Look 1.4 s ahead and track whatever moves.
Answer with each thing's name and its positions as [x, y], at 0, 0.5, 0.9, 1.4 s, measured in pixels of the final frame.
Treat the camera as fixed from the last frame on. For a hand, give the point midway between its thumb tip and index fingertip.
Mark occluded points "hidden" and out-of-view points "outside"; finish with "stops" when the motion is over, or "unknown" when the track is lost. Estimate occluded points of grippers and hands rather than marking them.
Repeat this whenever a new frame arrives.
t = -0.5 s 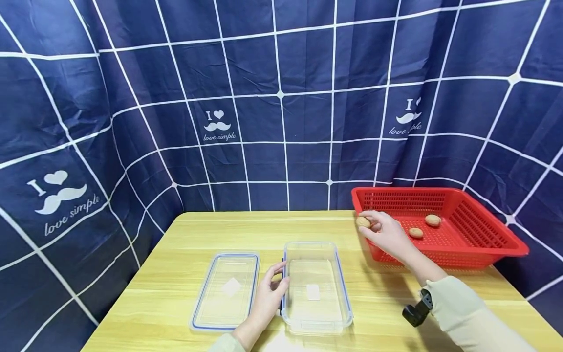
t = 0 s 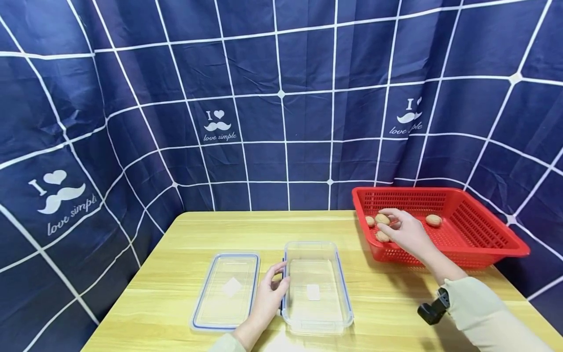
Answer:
small brown egg: [382, 219] [402, 220] [412, 222] hidden
right hand: [390, 219] [410, 219] [419, 222] [425, 226]

